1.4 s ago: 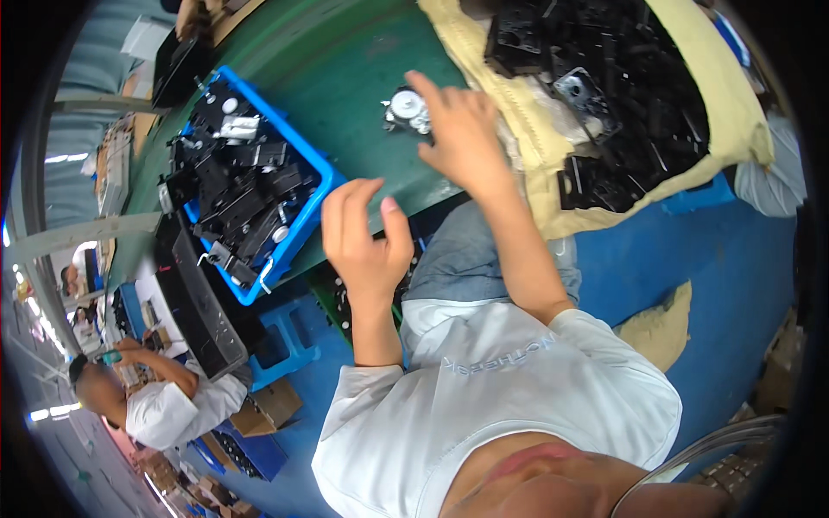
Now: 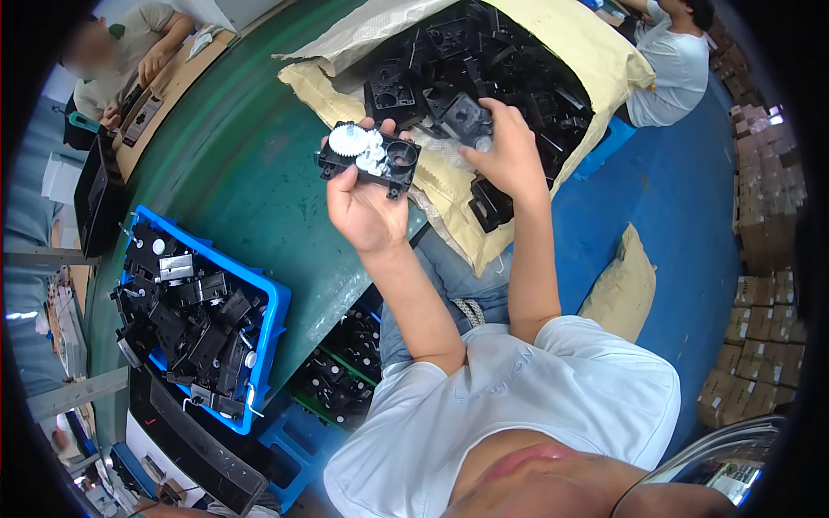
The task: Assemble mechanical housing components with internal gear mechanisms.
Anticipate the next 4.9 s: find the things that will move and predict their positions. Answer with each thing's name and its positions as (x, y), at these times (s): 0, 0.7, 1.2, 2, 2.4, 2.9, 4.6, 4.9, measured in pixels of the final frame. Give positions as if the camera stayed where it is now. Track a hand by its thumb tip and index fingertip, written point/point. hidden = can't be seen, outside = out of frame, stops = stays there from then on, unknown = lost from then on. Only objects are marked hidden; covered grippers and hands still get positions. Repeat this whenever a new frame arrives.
black housing with white gears and crank: (369, 158) (349, 165) (370, 156) (387, 152) (389, 150) (394, 150) (439, 188) (150, 350)
black plastic housing cover: (465, 122) (411, 151) (413, 148) (421, 142) (419, 142) (427, 141) (447, 175) (145, 342)
left hand: (321, 167)/(341, 122) (344, 171)/(309, 147) (385, 161)/(331, 136) (398, 158)/(346, 133) (401, 157)/(348, 135) (402, 159)/(358, 132) (435, 222)/(409, 176) (181, 342)/(149, 358)
right hand: (478, 140)/(486, 111) (430, 141)/(400, 118) (423, 146)/(408, 113) (442, 138)/(405, 114) (438, 141)/(402, 117) (447, 145)/(407, 116) (486, 147)/(446, 153) (429, 149)/(401, 162)

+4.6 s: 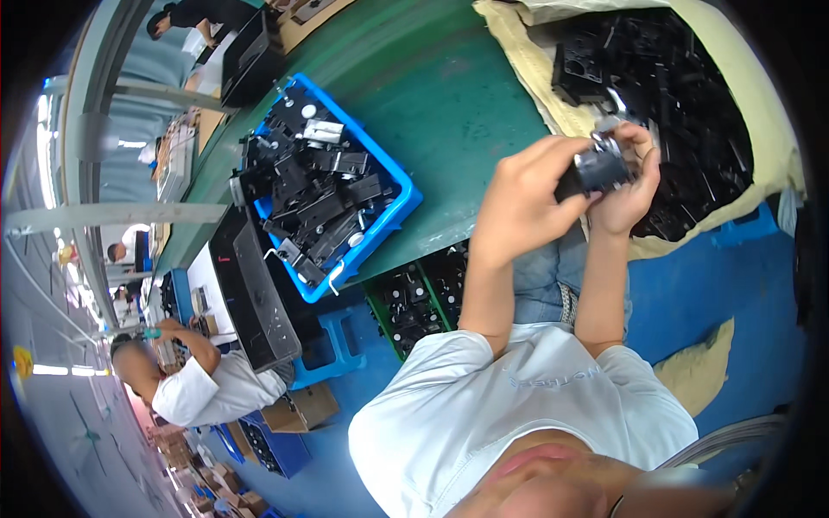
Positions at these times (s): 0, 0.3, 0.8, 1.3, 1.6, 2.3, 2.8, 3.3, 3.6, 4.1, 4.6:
black housing with white gears and crank: (598, 168) (268, 186) (257, 185) (256, 213) (256, 213) (256, 213) (256, 213) hidden hidden hidden hidden
black plastic housing cover: (610, 161) (268, 174) (262, 176) (256, 211) (256, 211) (256, 211) (256, 211) hidden hidden hidden hidden
blue bin of assembled housings: (326, 184) (326, 184) (326, 184) (326, 184) (326, 184) (295, 205) (254, 222) (266, 188) stops
empty black plastic tray: (255, 291) (255, 291) (255, 291) (255, 291) (255, 292) (263, 368) (306, 438) (301, 337) (360, 179) (385, 174) (388, 172)
left hand: (582, 198)/(577, 144) (299, 197)/(258, 200) (278, 199)/(258, 201) (236, 315)/(225, 327) (241, 340)/(245, 351) (244, 429)/(251, 442) (260, 476)/(254, 485) (221, 448)/(214, 446) (288, 273)/(290, 274) (352, 260)/(333, 243) (525, 248)/(523, 219)
right hand: (652, 154)/(615, 141) (601, 130)/(572, 130) (583, 138)/(566, 138) (506, 156)/(485, 145) (406, 142)/(397, 128) (336, 183)/(339, 165) (289, 226)/(292, 202) (408, 187)/(374, 189) (510, 150)/(470, 131) (614, 216)/(610, 175) (639, 218)/(628, 196)

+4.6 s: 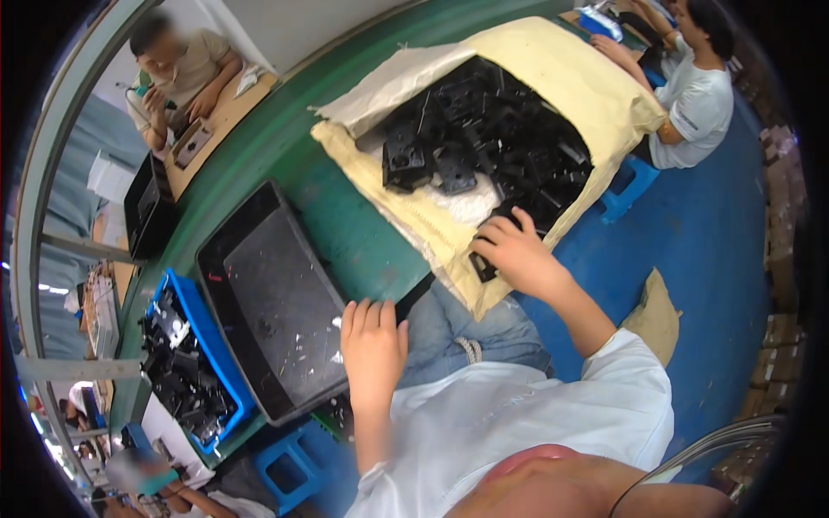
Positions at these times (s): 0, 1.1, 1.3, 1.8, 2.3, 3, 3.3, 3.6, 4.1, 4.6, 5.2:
left hand: (406, 327)/(394, 306) (593, 370)/(583, 369) (586, 344)/(573, 342) (574, 343)/(558, 341) (568, 344)/(556, 339) (576, 343)/(559, 341) (573, 340)/(556, 337) (574, 340)/(560, 338) (570, 341)/(558, 338) (564, 343)/(555, 338) (563, 344)/(555, 339)
right hand: (500, 257)/(483, 245) (419, 352)/(403, 357) (395, 351)/(385, 355) (385, 343)/(378, 350) stops

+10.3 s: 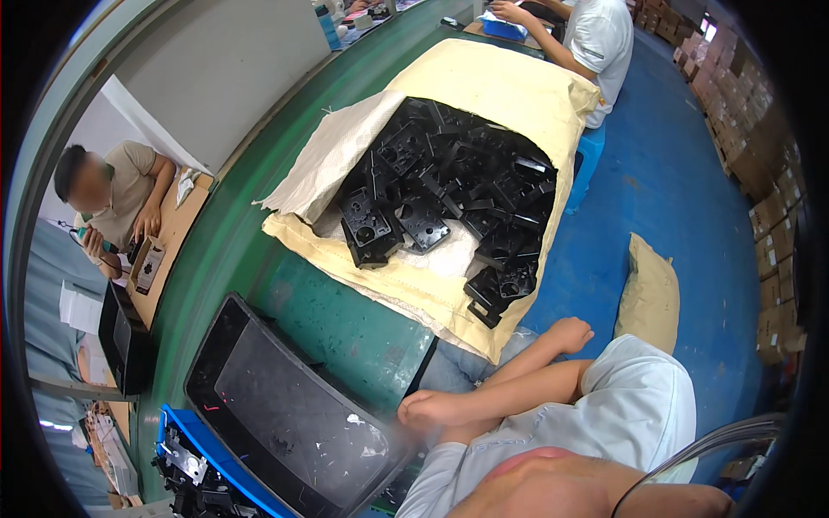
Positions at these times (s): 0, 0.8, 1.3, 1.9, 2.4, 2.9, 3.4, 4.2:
right hand: (406, 415)/(405, 426) (413, 421)/(403, 426) (413, 419)/(399, 422) (411, 419)/(406, 429) (409, 417)/(416, 430) (408, 412)/(417, 425) (407, 413)/(413, 425) (439, 423)/(433, 428)

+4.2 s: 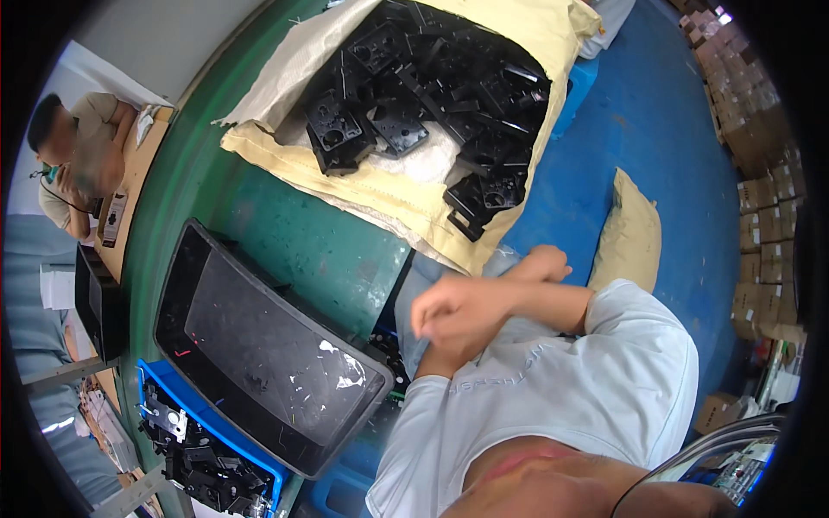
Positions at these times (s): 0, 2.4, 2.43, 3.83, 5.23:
black plastic housing cover: hidden (396, 176) (399, 174) (288, 74) (374, 123)
black housing with white gears and crank: hidden hidden hidden (252, 106) (427, 241)
left hand: (643, 221)/(628, 227) (569, 271)/(561, 269) (567, 274)/(558, 271) (570, 255)/(561, 246) (367, 199)/(370, 194)
right hand: (435, 328)/(429, 333) (400, 242)/(363, 169) (398, 236)/(364, 165) (268, 120)/(277, 112) (353, 173)/(370, 181)

